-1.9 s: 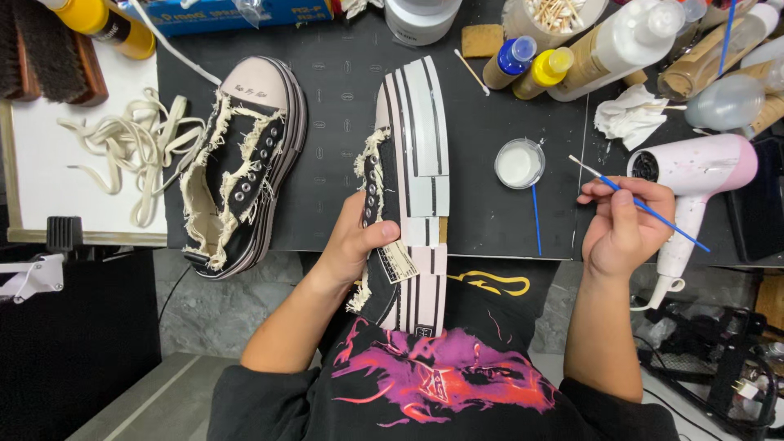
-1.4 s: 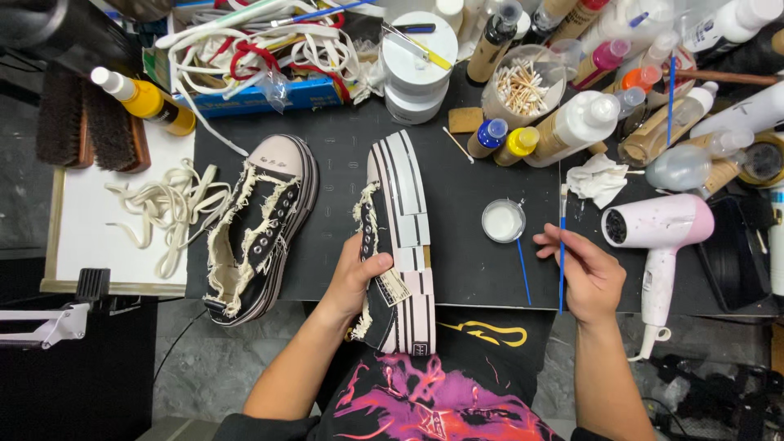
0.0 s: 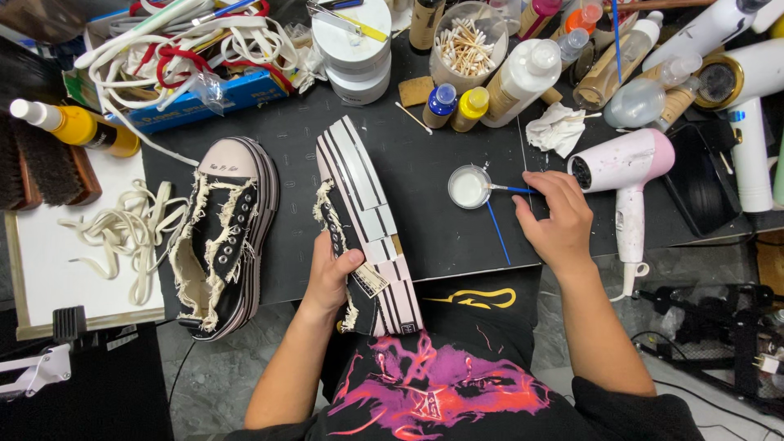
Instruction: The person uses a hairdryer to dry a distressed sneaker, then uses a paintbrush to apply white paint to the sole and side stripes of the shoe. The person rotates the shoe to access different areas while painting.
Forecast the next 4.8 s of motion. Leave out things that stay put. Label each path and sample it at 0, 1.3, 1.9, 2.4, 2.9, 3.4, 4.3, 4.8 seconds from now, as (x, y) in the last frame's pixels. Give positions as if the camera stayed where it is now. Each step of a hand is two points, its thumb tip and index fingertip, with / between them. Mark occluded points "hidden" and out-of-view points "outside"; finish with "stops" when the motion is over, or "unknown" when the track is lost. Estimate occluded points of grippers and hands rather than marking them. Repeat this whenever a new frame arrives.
black frayed platform sneaker: (364, 229) (344, 234) (343, 231) (352, 233) (344, 235) (340, 234) (324, 248) (324, 248)
blue-handled paintbrush: (524, 191) hidden (509, 205) stops
pink and white hairdryer: (625, 167) (521, 185) (471, 191) (439, 200) (425, 233) (402, 229) (420, 205) (384, 236)
left hand: (358, 252)/(371, 223) (350, 244)/(358, 227) (349, 241)/(359, 227) (360, 239)/(340, 216) (351, 242)/(331, 222) (339, 237)/(325, 220) (287, 237)/(296, 242) (298, 265)/(290, 250)
right hand: (515, 191)/(524, 170) (510, 226)/(536, 210) (480, 218)/(504, 196) (467, 222)/(488, 195) (475, 230)/(477, 213) (452, 234)/(455, 209) (465, 219)/(472, 196) (445, 239)/(433, 213)

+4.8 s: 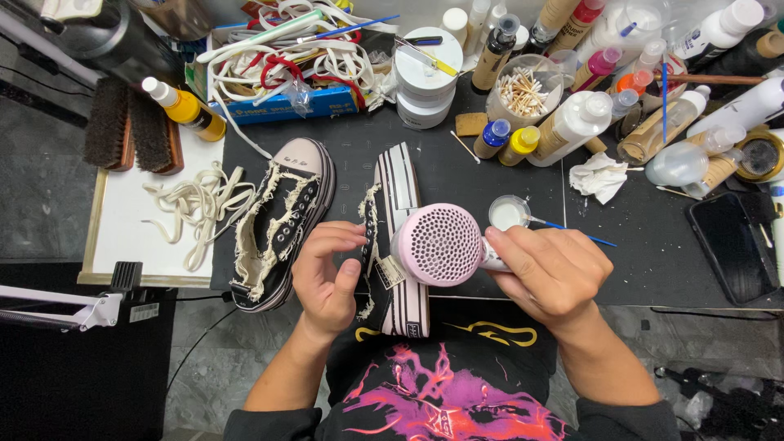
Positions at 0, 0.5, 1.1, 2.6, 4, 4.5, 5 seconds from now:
pink and white hairdryer: (439, 245) (439, 233) (440, 240) (475, 223) (473, 222) (500, 244) (502, 257)
left hand: (356, 257)/(351, 242) (349, 250)/(344, 228) (312, 279)/(315, 243) (316, 213)/(344, 168) (335, 208)/(350, 180) (359, 248)/(351, 232) (378, 254)/(374, 235)
right hand: (494, 259)/(492, 229) (494, 250)/(491, 221) (490, 257)/(496, 225) (509, 253)/(528, 228) (506, 246)/(515, 228) (515, 254)/(531, 242) (518, 263)/(537, 256)

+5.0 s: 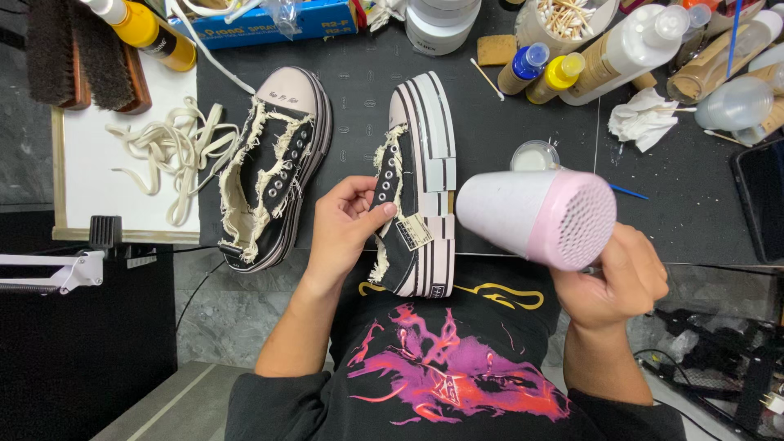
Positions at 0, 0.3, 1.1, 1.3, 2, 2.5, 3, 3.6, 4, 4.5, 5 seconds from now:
black frayed platform sneaker: (415, 187) (419, 188) (424, 195) (422, 189) (438, 207) (451, 213) (448, 204) (403, 197) stops
pink and white hairdryer: (539, 218) (541, 229) (581, 245) (597, 260) (671, 213) (642, 185) (657, 157) (577, 186) (540, 242) (521, 244) (512, 225)
left hand: (392, 207)/(387, 184) (390, 194)/(393, 185) (417, 236)/(399, 241) (419, 244)/(402, 252) (445, 269)/(446, 264) (465, 276)/(466, 269) (461, 254)/(461, 252) (388, 200)/(372, 202) (381, 194)/(369, 193) (377, 180)/(373, 180) (380, 174)/(375, 178)
right hand: (558, 226)/(583, 221) (571, 228)/(590, 221) (585, 223)/(617, 213) (581, 226)/(616, 213) (636, 210)/(708, 192) (651, 188)/(724, 164) (646, 186)/(711, 161) (576, 214)/(621, 200) (556, 232)/(603, 213) (541, 240)/(580, 223) (533, 233)/(561, 221)

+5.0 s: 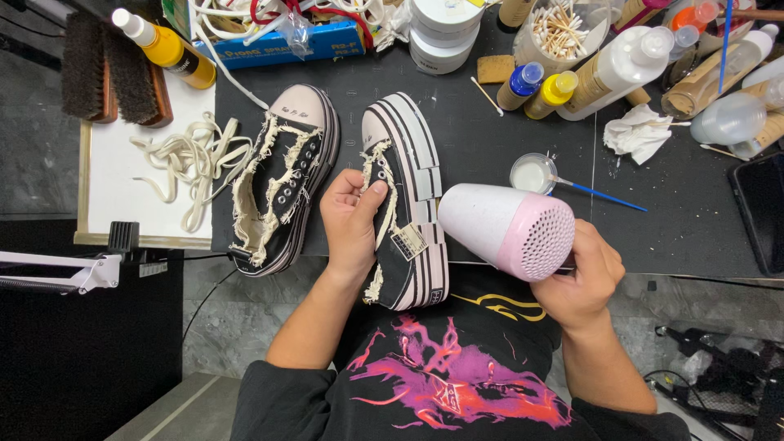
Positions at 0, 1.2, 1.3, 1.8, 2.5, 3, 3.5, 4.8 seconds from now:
black frayed platform sneaker: (403, 203) (414, 208) (412, 205) (419, 212) (420, 206) (409, 214) (407, 205) (405, 205)
pink and white hairdryer: (507, 230) (587, 194) (568, 182) (549, 161) (528, 211) (528, 256) (521, 261) (508, 254)
left hand: (381, 184)/(376, 188) (442, 229)/(436, 230) (443, 226)/(438, 227) (459, 234)/(439, 233) (447, 222)/(437, 226) (398, 206)/(397, 212) (382, 189)/(397, 182) (395, 233)/(366, 168)
right hand: (528, 238)/(553, 224) (568, 214)/(606, 208) (558, 211)/(592, 204) (547, 202)/(580, 183) (535, 237)/(570, 205) (528, 262)/(559, 238) (524, 264)/(546, 244) (516, 257)/(535, 237)

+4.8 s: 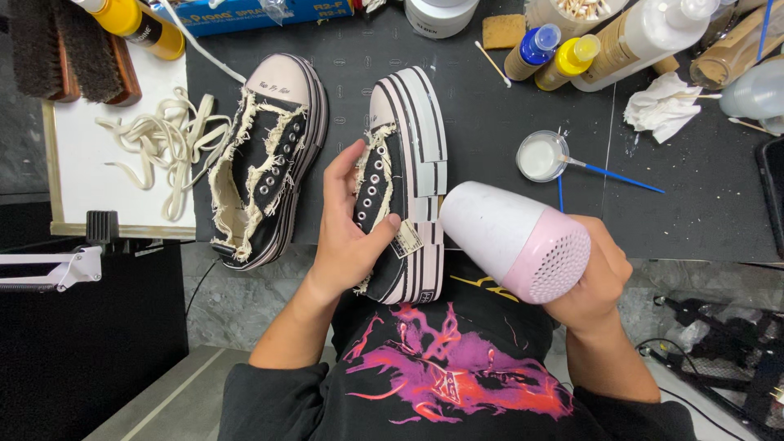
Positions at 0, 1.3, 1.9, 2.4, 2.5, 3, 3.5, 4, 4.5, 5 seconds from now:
black frayed platform sneaker: (404, 187) (427, 184) (428, 186) (428, 185) (427, 185) stops
pink and white hairdryer: (517, 241) (551, 232) (560, 227) (578, 222) (573, 226) (564, 229) (555, 237) (568, 236) (557, 244) (558, 240)
left hand: (394, 218)/(360, 145) (403, 235)/(405, 212) (396, 233)/(403, 210) (393, 230)/(402, 208) (393, 230)/(402, 208) (393, 232)/(401, 208) (395, 233)/(399, 207) (394, 231)/(394, 204) stops
right hand: (526, 245)/(548, 224) (540, 239)/(566, 210) (549, 235)/(579, 209) (549, 233)/(579, 209) (547, 233)/(577, 210) (546, 235)/(575, 209) (539, 235)/(565, 217) (544, 234)/(578, 214) (535, 243)/(566, 219) (534, 242)/(568, 217)

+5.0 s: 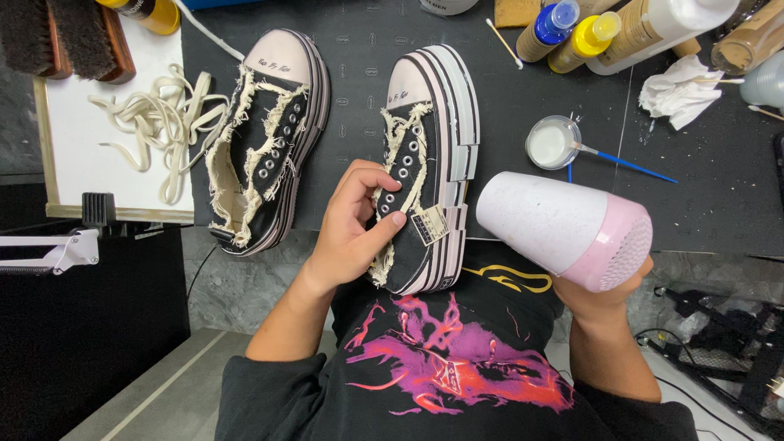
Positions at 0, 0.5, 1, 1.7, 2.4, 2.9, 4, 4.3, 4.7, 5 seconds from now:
black frayed platform sneaker: (426, 170) (426, 170) (431, 172) (434, 175) (417, 174) (386, 173) (398, 178) (408, 180) stops
pink and white hairdryer: (566, 229) (550, 230) (568, 224) (577, 221) (585, 216) (620, 206) (591, 170) (599, 169) (600, 166) (568, 162)
left hand: (401, 215)/(396, 186) (400, 216)/(394, 187) (405, 222)/(399, 203) (406, 224)/(404, 211) (384, 220)/(369, 201) (379, 200)/(354, 184) (350, 160)/(354, 164) (376, 160)/(366, 149) (387, 163)/(376, 150) (390, 168)/(378, 154)
right hand: (541, 231)/(578, 206) (537, 230)/(570, 207) (553, 221)/(574, 205) (552, 227)/(585, 204) (558, 229)/(589, 202) (564, 224)/(596, 197) (586, 238)/(637, 208) (623, 222)/(678, 200) (621, 200)/(685, 196) (621, 205)/(654, 180)

